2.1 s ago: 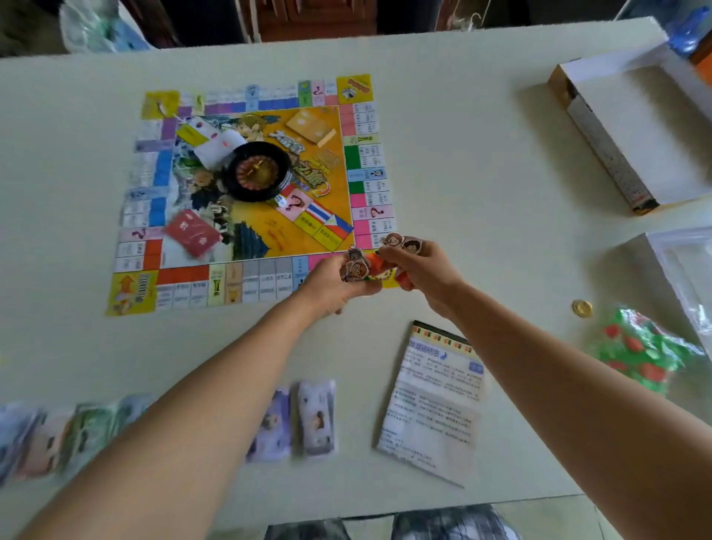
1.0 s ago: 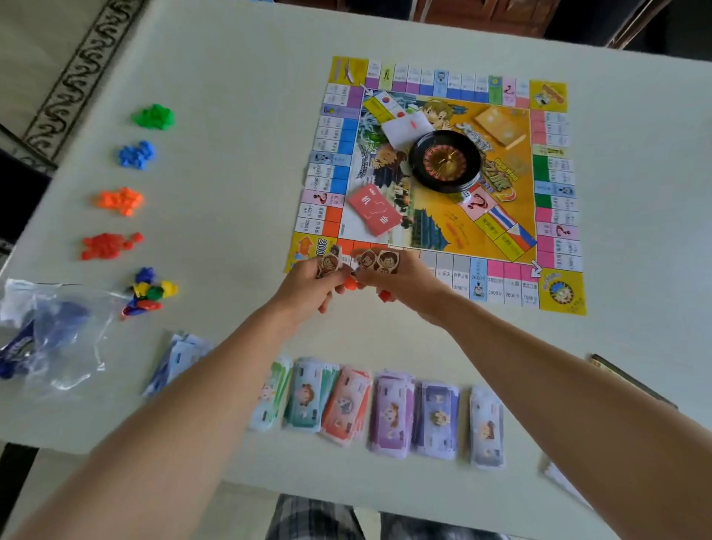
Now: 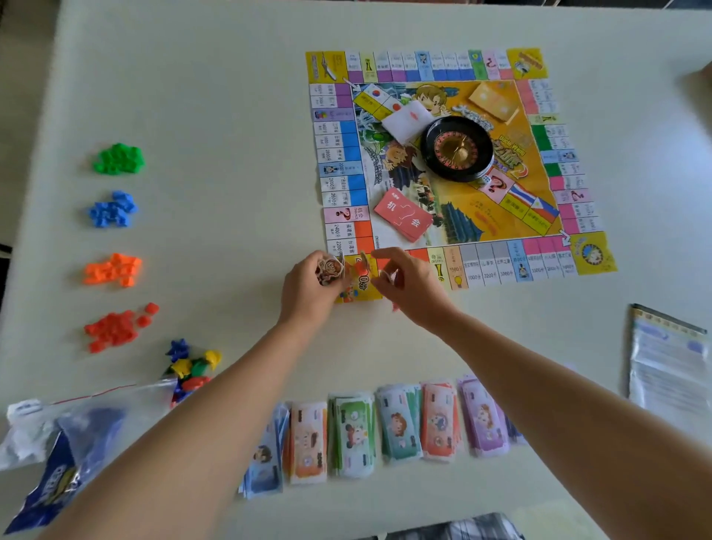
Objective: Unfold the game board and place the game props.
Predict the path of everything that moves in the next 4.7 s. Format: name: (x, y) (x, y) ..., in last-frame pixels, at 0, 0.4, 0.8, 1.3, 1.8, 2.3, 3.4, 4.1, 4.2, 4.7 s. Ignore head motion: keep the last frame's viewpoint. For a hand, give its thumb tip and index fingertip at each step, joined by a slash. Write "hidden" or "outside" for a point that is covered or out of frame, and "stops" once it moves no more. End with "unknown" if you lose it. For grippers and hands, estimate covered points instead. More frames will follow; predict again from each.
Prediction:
character standee with red base: (397, 287) (403, 267) (390, 280) (389, 278) (376, 284) (374, 283) (389, 290) (386, 280) (383, 281) (370, 279)
character standee with green base: (333, 266) (347, 260) (350, 266) (347, 262) (348, 266) stops
character standee with blue base: (327, 273) (342, 265) (345, 271) (340, 265) (334, 277) (323, 288) (343, 291) (346, 289) (349, 291) (330, 286)
left hand: (359, 274)/(340, 268) (366, 268)/(348, 255) (363, 283)/(348, 256) (354, 272)/(344, 256) (338, 283)/(324, 267) (327, 286)/(321, 285) (367, 287)/(363, 302) (370, 289)/(357, 305) (377, 292)/(364, 306) (332, 284)/(334, 309)
right hand: (374, 277)/(372, 256) (390, 264)/(386, 244) (376, 286)/(378, 263) (376, 281)/(382, 254) (368, 282)/(373, 257) (371, 283)/(377, 276) (368, 297)/(376, 281) (380, 291)/(381, 277) (379, 292)/(380, 285) (372, 289)/(372, 278)

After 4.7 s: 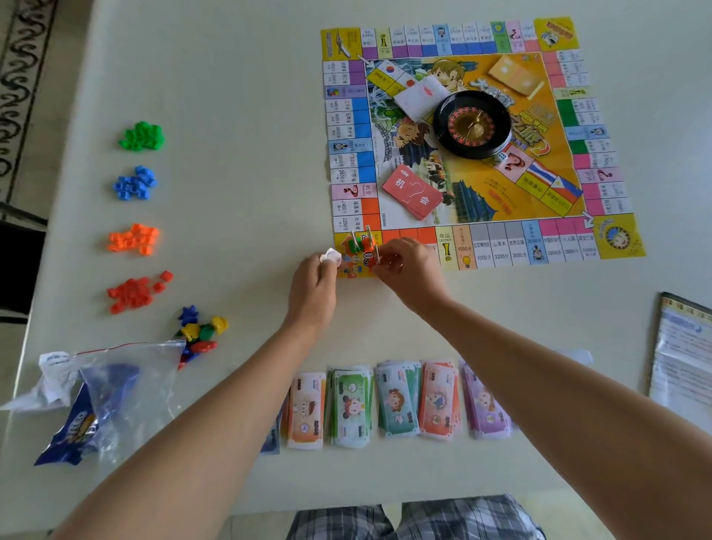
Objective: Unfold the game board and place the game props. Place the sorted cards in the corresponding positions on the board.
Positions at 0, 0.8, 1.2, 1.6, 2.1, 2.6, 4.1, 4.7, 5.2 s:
character standee with blue base: (330, 258) (350, 259) stops
instruction sheet: (686, 359) (686, 359) (686, 359) (686, 359) (686, 359) (686, 359) outside outside outside
stack of white play money: (578, 359) (578, 359) (578, 359) (578, 359) (578, 359) (571, 385) (643, 372) (672, 359) (644, 338)
left hand: (333, 257)/(335, 282) (358, 268)/(343, 252) (351, 270)/(342, 253) (348, 278)/(334, 258) (528, 363)/(533, 347) (552, 399)/(545, 361) (651, 378)/(678, 381) (687, 366)/(702, 365) (666, 335)/(672, 338)
right hand: (376, 266)/(377, 255) (379, 270)/(377, 256) (375, 268)/(376, 257) (403, 268)/(393, 259) (578, 331)/(565, 313) (573, 405)/(568, 335) outside outside (677, 341)/(679, 339)

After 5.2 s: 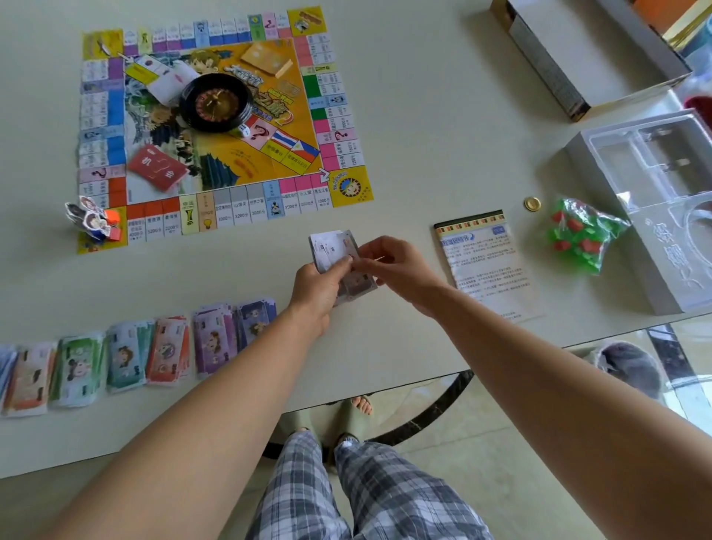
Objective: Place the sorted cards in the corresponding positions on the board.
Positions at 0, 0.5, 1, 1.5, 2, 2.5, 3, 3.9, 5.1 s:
stack of white play money: (339, 265) (207, 268) (181, 254) (282, 169) (337, 111) (287, 76) (180, 21) (159, 26) (12, 150)
white play banknote: hidden (243, 249) (229, 264) stops
white play banknote: hidden hidden hidden (326, 131) (394, 98) stops
white play banknote: hidden hidden hidden hidden hidden (299, 59) (229, 4) (206, 9) (206, 9)
white play banknote: hidden hidden hidden hidden hidden hidden hidden (170, 11) (57, 151)
left hand: (350, 258)/(353, 260) (205, 270)/(222, 266) (179, 246)/(185, 248) (282, 157)/(291, 157) (346, 98)/(349, 96) (302, 52)/(303, 66) (184, 14)/(193, 10) (176, 6)/(174, 20) (15, 131)/(17, 136)
right hand: (354, 261)/(358, 260) (251, 248)/(258, 247) (233, 242)/(244, 240) (335, 144)/(337, 144) (396, 95)/(406, 99) (307, 63)/(311, 66) (234, 3)/(235, 5) outside/(182, 5) (49, 121)/(55, 126)

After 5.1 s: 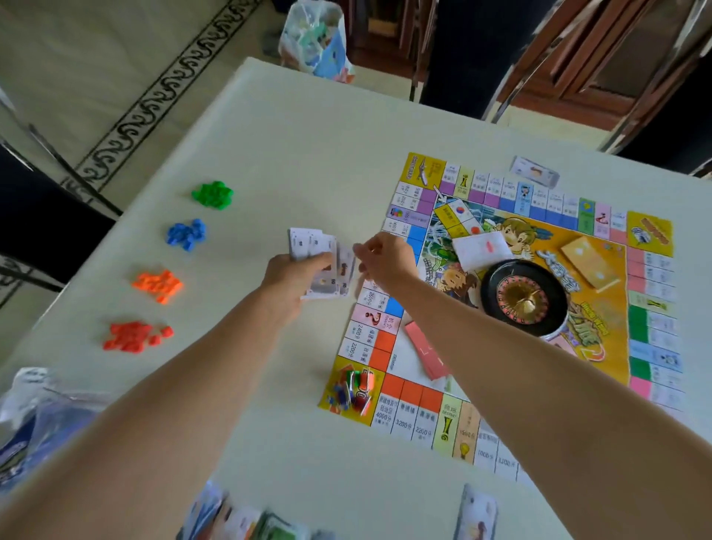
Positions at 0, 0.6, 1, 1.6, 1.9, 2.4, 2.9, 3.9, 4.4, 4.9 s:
stack of white play money: (314, 263) (508, 390) (606, 533) outside outside (613, 483) (575, 376) (583, 380) (581, 381) (575, 382)
left hand: (335, 260)/(328, 257) (510, 398)/(525, 421) (594, 525)/(581, 521) outside outside/(574, 527) (596, 488)/(577, 487) (568, 394)/(543, 366) (578, 400)/(552, 373) (569, 401)/(549, 386) (524, 447)/(523, 426)
right hand: (356, 247)/(360, 256) (502, 365)/(512, 381) (647, 532)/(641, 536) outside outside (641, 490)/(647, 479) (599, 374)/(592, 360) (585, 390)/(580, 350) (579, 390)/(581, 356) (589, 441)/(578, 422)

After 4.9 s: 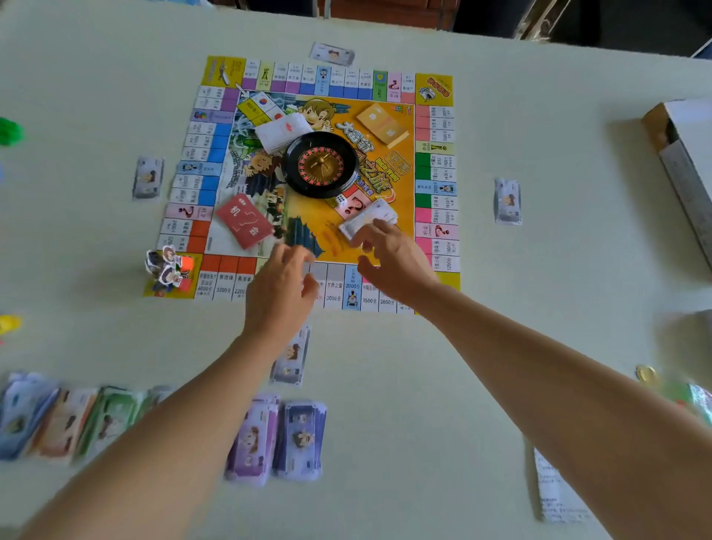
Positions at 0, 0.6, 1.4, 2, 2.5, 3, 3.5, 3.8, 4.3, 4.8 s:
stack of purple play money: (301, 440) (301, 440) (296, 441) (299, 447) (309, 434) (329, 431) (363, 420) (365, 415) (369, 410) (373, 408)
left hand: (312, 275)/(309, 259) (262, 455)/(268, 447) (264, 447)/(273, 419) (265, 445)/(274, 413) (268, 444)/(273, 409) (318, 447)/(315, 444) (335, 429)/(337, 415) (337, 424)/(341, 412) (344, 418)/(342, 405) (376, 401)/(393, 414)
right hand: (362, 256)/(355, 245) (288, 459)/(295, 396) (292, 460)/(307, 405) (288, 458)/(302, 401) (301, 460)/(316, 405) (317, 453)/(321, 422) (370, 424)/(363, 410) (372, 419)/(361, 402) (361, 400)/(365, 385) (357, 382)/(371, 378)

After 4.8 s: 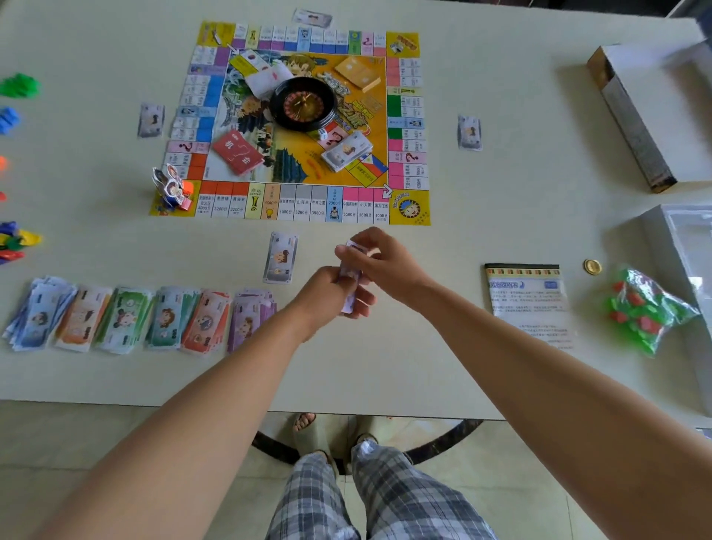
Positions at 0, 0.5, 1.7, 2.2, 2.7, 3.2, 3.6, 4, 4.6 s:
stack of purple play money: (352, 276) (316, 256) (240, 221) (373, 160) (433, 122) (388, 82) (296, 39) (284, 16) (262, 16)
purple play banknote: hidden hidden (261, 220) (422, 145) (469, 135) (473, 123) (473, 123) hidden hidden
purple play banknote: hidden hidden hidden hidden hidden (401, 75) (327, 23) (312, 9) (315, 20)
left hand: (355, 273)/(370, 285) (324, 252)/(337, 255) (252, 219)/(261, 222) (375, 162)/(386, 161) (435, 124)/(442, 118) (403, 84)/(404, 84) (301, 44)/(305, 44) (289, 22)/(293, 19) (283, 19)/(279, 20)
right hand: (337, 249)/(350, 254) (325, 248)/(330, 251) (259, 220)/(269, 229) (422, 156)/(427, 153) (472, 132)/(489, 126) (407, 93)/(412, 98) (339, 38)/(340, 35) (330, 11)/(321, 13) (280, 9)/(284, 17)

